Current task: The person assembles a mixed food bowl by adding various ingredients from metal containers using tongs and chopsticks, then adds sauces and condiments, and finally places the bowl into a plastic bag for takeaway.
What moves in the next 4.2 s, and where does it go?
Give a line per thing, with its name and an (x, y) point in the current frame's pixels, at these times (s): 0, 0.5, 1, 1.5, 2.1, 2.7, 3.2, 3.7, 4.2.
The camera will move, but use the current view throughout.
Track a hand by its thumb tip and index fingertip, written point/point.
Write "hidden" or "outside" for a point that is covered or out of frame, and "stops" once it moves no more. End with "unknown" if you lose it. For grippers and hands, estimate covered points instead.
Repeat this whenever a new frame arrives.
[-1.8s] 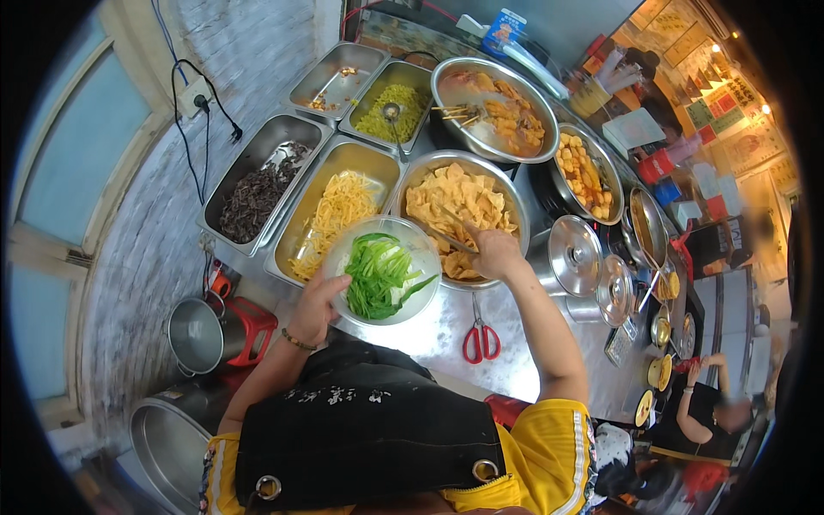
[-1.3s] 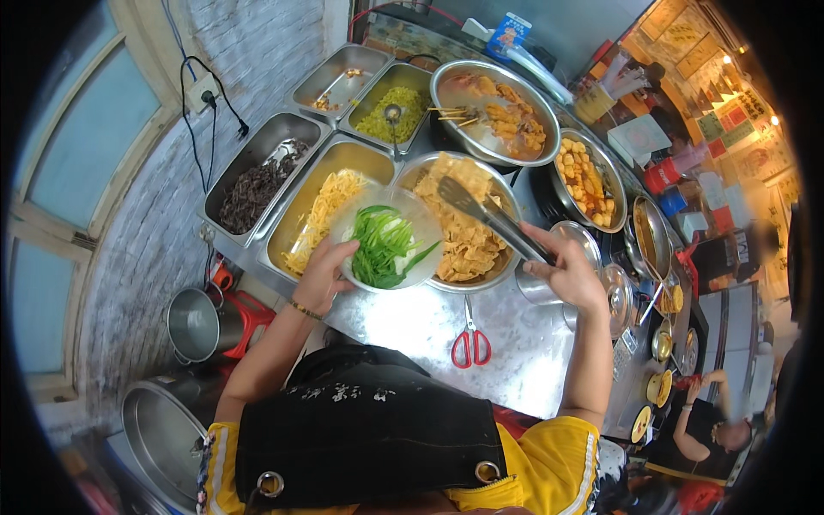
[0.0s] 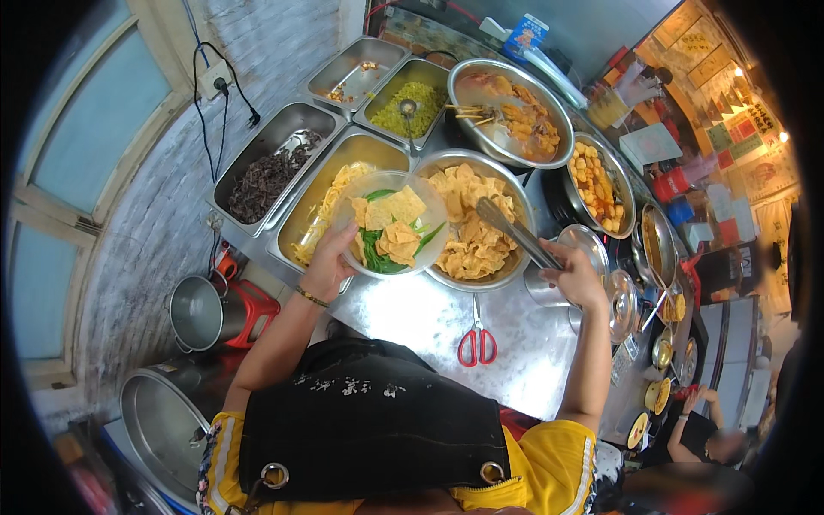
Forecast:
clear plastic food bowl: (390, 224) (393, 227) (368, 227) (244, 246) (243, 250) (253, 235) (216, 253) (227, 229) (235, 227)
metal tongs: (518, 233) (477, 253) (519, 241) (381, 195) (376, 185) (303, 181) (296, 171) (273, 156) (291, 163)
left hand: (353, 222)/(361, 210) (355, 226)/(362, 214) (321, 231)/(341, 216) (206, 272)/(220, 249) (206, 273)/(219, 253) (217, 253)/(232, 236) (185, 277)/(201, 262) (190, 246)/(211, 229) (195, 244)/(216, 233)
right hand: (543, 278)/(541, 245) (523, 295)/(509, 255) (547, 286)/(553, 245) (413, 204)/(409, 195) (409, 197)/(405, 178) (349, 202)/(335, 165) (325, 179)/(323, 165) (324, 176)/(312, 147) (310, 178)/(313, 170)

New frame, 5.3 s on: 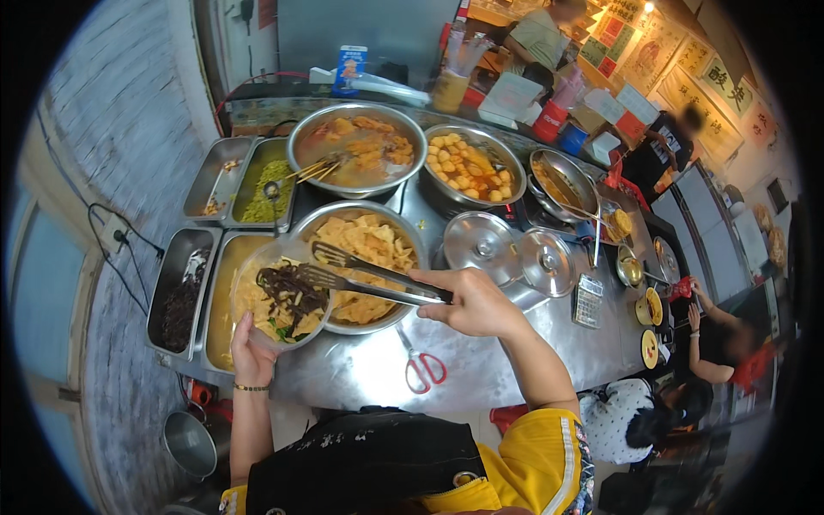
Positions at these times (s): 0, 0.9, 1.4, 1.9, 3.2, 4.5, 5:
clear plastic food bowl: (282, 295) (416, 212) (452, 192) (447, 187) (449, 179) (442, 184) (444, 183)
metal tongs: (373, 279) (511, 175) (521, 179) (514, 174) (519, 169) (510, 169) (517, 168)
left hand: (245, 314)/(263, 296) (384, 210)/(390, 208) (425, 183)/(429, 190) (423, 180)/(424, 187) (425, 171)/(426, 181) (417, 178)/(422, 187) (419, 176)/(422, 186)
right hand: (427, 313)/(418, 275) (524, 193)/(524, 188) (536, 197)/(542, 187) (527, 189)/(524, 184) (544, 197)/(540, 174) (522, 181)/(522, 174) (530, 180)/(529, 172)

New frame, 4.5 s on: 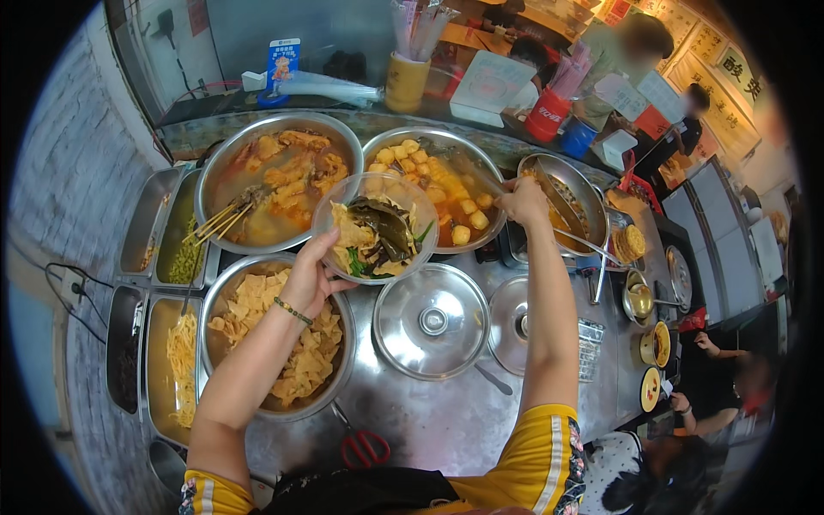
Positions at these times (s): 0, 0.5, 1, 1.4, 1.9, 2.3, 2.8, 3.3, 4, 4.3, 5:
metal tongs: (488, 183) (498, 183) (478, 208) (475, 177) (484, 171) (512, 170) (503, 218) (503, 225) (509, 224) (517, 212) (491, 229)
left hand: (333, 227)/(353, 230) (337, 224)/(353, 228) (348, 212)/(360, 219) (340, 220)/(355, 227) (341, 222)/(357, 226) (350, 216)/(364, 222) (323, 224)/(337, 227) (320, 232)/(337, 234) (320, 234)/(337, 237) (325, 236)/(341, 238) (329, 238)/(345, 240)
right hand: (504, 200)/(506, 189) (514, 201)/(514, 188) (517, 248)/(515, 212) (481, 178)/(485, 173) (505, 189)/(506, 176) (537, 213)/(532, 188) (538, 239)/(532, 218) (533, 238)/(525, 224) (545, 235)/(533, 223) (552, 232)/(542, 211) (520, 229)/(517, 222)

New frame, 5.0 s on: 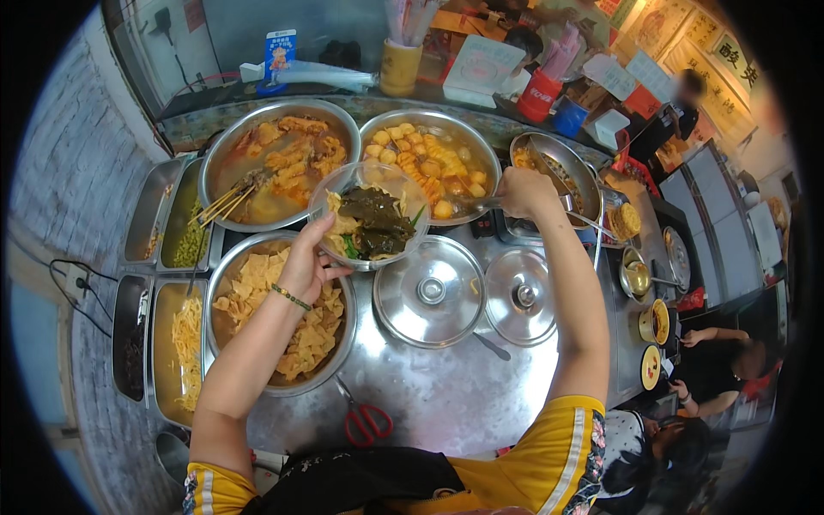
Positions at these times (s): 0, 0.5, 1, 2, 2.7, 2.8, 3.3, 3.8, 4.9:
clear plastic food bowl: (369, 215) (373, 209) (379, 206) (350, 215) (359, 213) (359, 212) (355, 213) (346, 218) (371, 198)
metal tongs: (484, 203) (500, 178) (449, 178) (491, 188) (492, 175) (493, 173) (475, 165) (490, 179) (485, 153)
left hand: (328, 212)/(344, 217) (335, 205)/(347, 210) (335, 207)/(353, 204) (307, 216)/(326, 217) (319, 210)/(335, 214) (320, 209)/(337, 213) (309, 214)/(329, 216) (302, 221)/(323, 220) (330, 194)/(344, 199)
right hand: (512, 202)/(509, 197) (535, 200)/(528, 178) (502, 210)/(491, 178) (521, 204)/(516, 191) (512, 201)/(509, 185) (517, 200)/(512, 183) (508, 202)/(503, 178) (502, 184)/(511, 180) (494, 163)/(502, 157)

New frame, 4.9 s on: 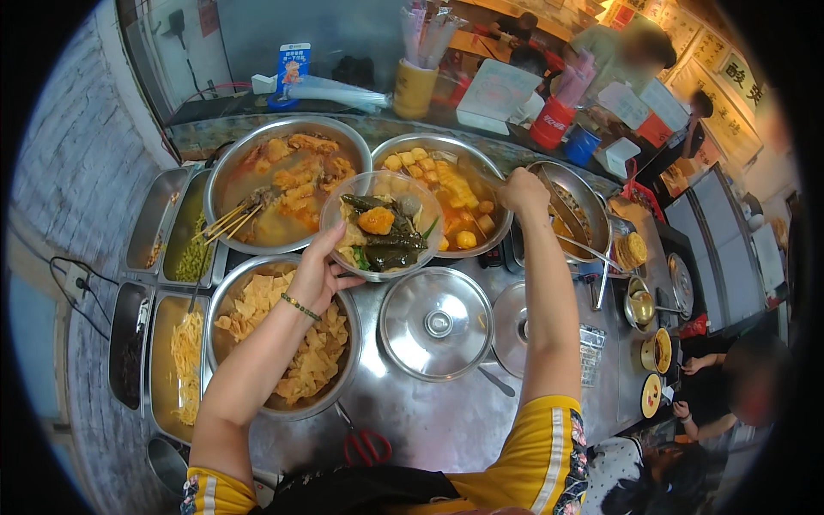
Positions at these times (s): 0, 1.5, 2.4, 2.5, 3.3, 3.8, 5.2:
clear plastic food bowl: (381, 225) (363, 219) (391, 230) (386, 234) (323, 320) (268, 387) (275, 378)
metal tongs: (497, 182) (457, 176) (491, 256) (481, 266) (420, 373) (349, 374) (342, 404)
left hand: (340, 220)/(353, 225) (317, 219)/(336, 216) (345, 224)/(362, 228) (339, 231)/(357, 233) (269, 327)/(294, 309) (217, 385)/(239, 371) (219, 374)/(252, 362)
right hand: (505, 192)/(513, 185) (459, 179)/(465, 175) (530, 295)/(532, 253) (522, 304)/(521, 262) (483, 376)/(481, 332) (384, 388)/(400, 345) (416, 437)/(435, 413)

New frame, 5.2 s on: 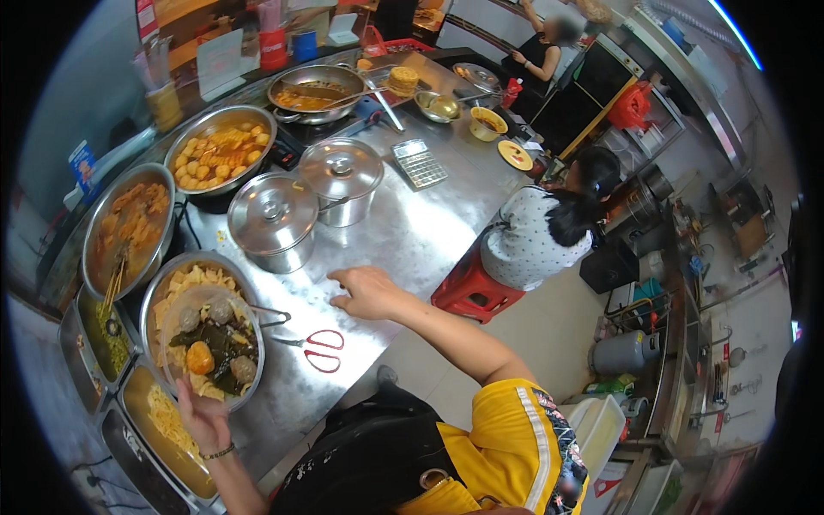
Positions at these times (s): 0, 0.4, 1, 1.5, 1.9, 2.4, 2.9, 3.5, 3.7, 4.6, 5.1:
clear plastic food bowl: (210, 350) (310, 312) (495, 264) (589, 291) (619, 267) (613, 204) (591, 177) (566, 169) stops
left hand: (175, 383)/(190, 357) (275, 357)/(282, 333) (477, 269)/(460, 260) (581, 280)/(570, 280) (612, 256)/(603, 258) (608, 198)/(599, 202) (591, 180)/(579, 181) (572, 174)/(556, 180) stops
right hand: (334, 302)/(330, 276) (454, 301)/(448, 284) (532, 356)/(530, 349) (588, 362)/(587, 357) (611, 311)/(607, 310) (620, 273)/(618, 275) (578, 165)/(574, 165) (531, 148)/(526, 148) (522, 151)/(517, 152) (518, 156)/(512, 156) (521, 158)/(511, 157)

